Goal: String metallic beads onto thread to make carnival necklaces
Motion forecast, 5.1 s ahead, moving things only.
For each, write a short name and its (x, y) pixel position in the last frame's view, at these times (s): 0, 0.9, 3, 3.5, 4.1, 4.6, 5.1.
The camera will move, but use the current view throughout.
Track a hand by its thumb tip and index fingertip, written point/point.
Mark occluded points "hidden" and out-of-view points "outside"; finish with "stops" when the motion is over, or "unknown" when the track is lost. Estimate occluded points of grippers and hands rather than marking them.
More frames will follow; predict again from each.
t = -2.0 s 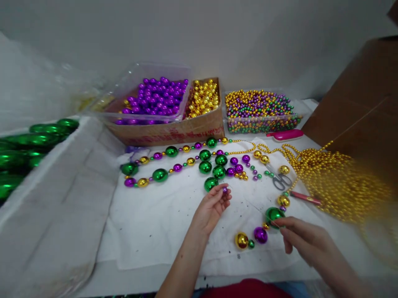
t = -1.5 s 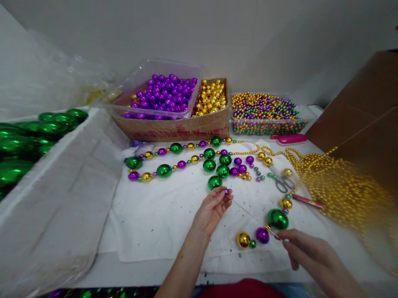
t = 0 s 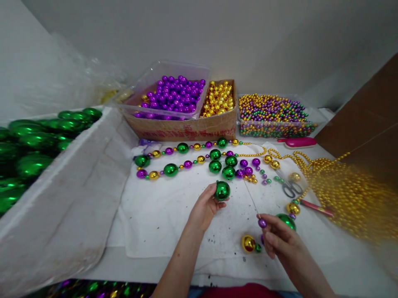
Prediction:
long beading needle: (252, 199) (236, 220) hidden hidden (240, 210) (248, 203) (242, 206)
small purple bead: (262, 223) (259, 252) hidden hidden (252, 223) (261, 222) (253, 221)
large green bead: (222, 191) (212, 191) (225, 203) (228, 203) (223, 193) (212, 188) (219, 188)
left hand: (216, 186)/(220, 185) (210, 191)/(210, 181) (232, 215)/(222, 187) (235, 216)/(218, 202) (222, 191)/(220, 191) (207, 186)/(212, 182) (210, 185)/(219, 181)
right hand: (267, 231)/(260, 217) (263, 257)/(257, 248) unknown

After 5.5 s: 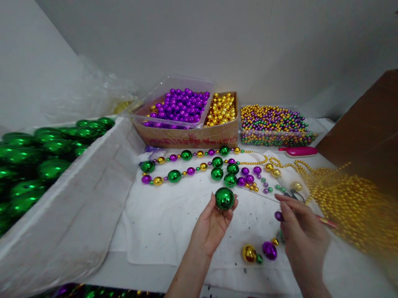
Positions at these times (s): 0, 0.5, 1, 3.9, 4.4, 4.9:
long beading needle: (261, 195) (253, 215) (240, 209) hidden hidden (309, 212)
small purple bead: (279, 216) (280, 244) hidden (230, 260) stops
large green bead: (225, 199) (223, 199) (226, 200) (225, 240) stops
right hand: (284, 208)/(280, 206) (286, 239)/(273, 235) (245, 227)/(238, 223) (335, 214)/(322, 213) (384, 194)/(376, 205) (340, 226)/(324, 224)

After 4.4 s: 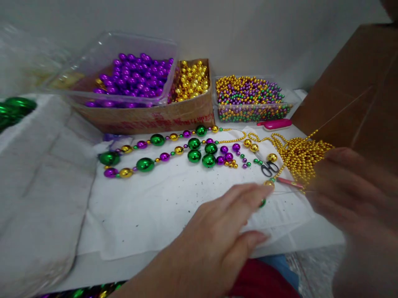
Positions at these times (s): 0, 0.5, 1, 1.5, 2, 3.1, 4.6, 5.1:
long beading needle: hidden (277, 183) (257, 179) (236, 197) (236, 198) (233, 190) (232, 198) (233, 199)
small gold bead: hidden hidden (235, 167) (213, 170) (215, 172) (248, 207) (244, 213) (244, 210)
medium purple bead: (221, 160) (221, 160) (221, 160) (221, 160) (221, 160) (210, 172) (212, 182) (210, 182)
left hand: (208, 219)/(222, 185) (218, 182)/(221, 184) (234, 169)/(238, 167) (211, 172)/(212, 168) (215, 174)/(214, 169) (208, 171)/(211, 164) (213, 185)/(212, 172) (213, 184)/(206, 179)
right hand: (341, 157)/(333, 169) (302, 191)/(289, 192) (265, 198)/(259, 195) (256, 216)/(246, 211) (253, 218)/(246, 214) (254, 215)/(250, 213) (249, 222)/(245, 220) unknown

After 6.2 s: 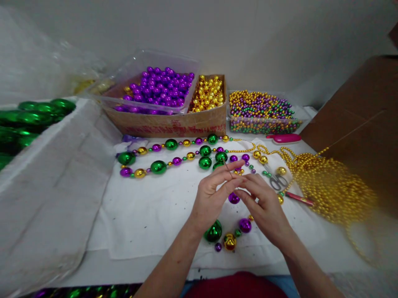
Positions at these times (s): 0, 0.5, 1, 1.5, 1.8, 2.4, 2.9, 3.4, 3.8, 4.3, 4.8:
long beading needle: (231, 175) (235, 181) (240, 182) (254, 179) (364, 135) (281, 177) (283, 179) (277, 185) (257, 196) (247, 196) (246, 199)
small gold bead: (234, 212) (216, 208) stops
medium purple bead: (234, 197) (244, 201) stops
small green bead: hidden hidden hidden hidden hidden hidden hidden (259, 172) (232, 174) (228, 178) (243, 195)
left hand: (238, 180)/(247, 181) (227, 165)/(234, 167) (234, 166)/(240, 167) (252, 187)/(256, 170) (241, 208)/(245, 212) (246, 175)/(248, 176) (252, 170)/(253, 173) (257, 173)/(261, 170) (230, 176)/(231, 171) (228, 180)/(227, 171) (239, 180)/(242, 183)
right hand: (239, 190)/(231, 187) (242, 184)/(241, 180) (269, 202)/(255, 173) (260, 180)/(259, 180) (338, 167)/(334, 167) (301, 191)/(294, 190) (299, 194)/(293, 193) (295, 200)/(286, 198) (275, 214)/(268, 211) (268, 217)/(262, 213) (251, 205)/(250, 208)

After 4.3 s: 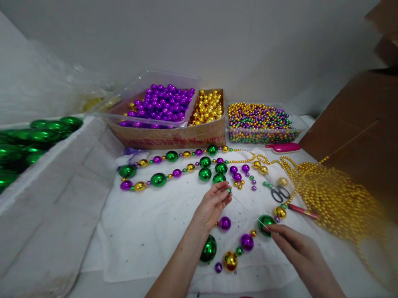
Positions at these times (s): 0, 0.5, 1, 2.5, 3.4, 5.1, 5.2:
long beading needle: (248, 210) (248, 213) (269, 195) (260, 210) (260, 208) (286, 147) (288, 155)
small green bead: (228, 190) (244, 209) (272, 208) (275, 238) (273, 234) hidden hidden
medium gold bead: hidden hidden hidden (243, 177) (250, 185) (246, 215) (246, 215)
left hand: (228, 193)/(227, 184) (239, 194)/(242, 196) (241, 174)/(245, 173) (240, 175)/(242, 174) (250, 185)/(249, 177) unknown
right hand: (271, 233)/(264, 229) (252, 220)/(252, 223) (273, 219)/(272, 213) (276, 242)/(269, 234) (275, 238)/(267, 229) (295, 183)/(291, 187) (291, 193)/(287, 197)

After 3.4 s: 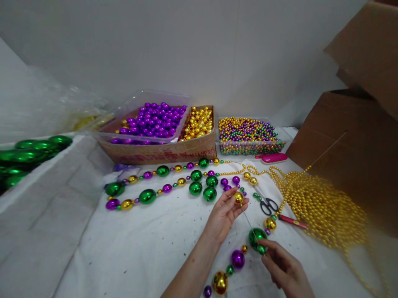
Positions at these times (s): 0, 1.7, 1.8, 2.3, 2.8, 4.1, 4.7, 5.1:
long beading needle: (249, 222) (264, 161) (267, 168) (245, 222) (243, 231) (243, 232) (246, 212) (238, 219)
small green bead: (262, 249) hidden hidden (224, 235) stops
medium gold bead: (238, 198) (234, 230) stops
small purple bead: hidden hidden hidden (225, 196) (224, 200) (221, 200) (252, 231) (248, 242)
right hand: (263, 253)/(257, 244) (273, 195)/(271, 199) (272, 205)/(269, 209) (265, 249)/(258, 244) (264, 258)/(256, 256) (261, 262)/(255, 258) (253, 238)/(252, 244) (250, 249)/(250, 257)

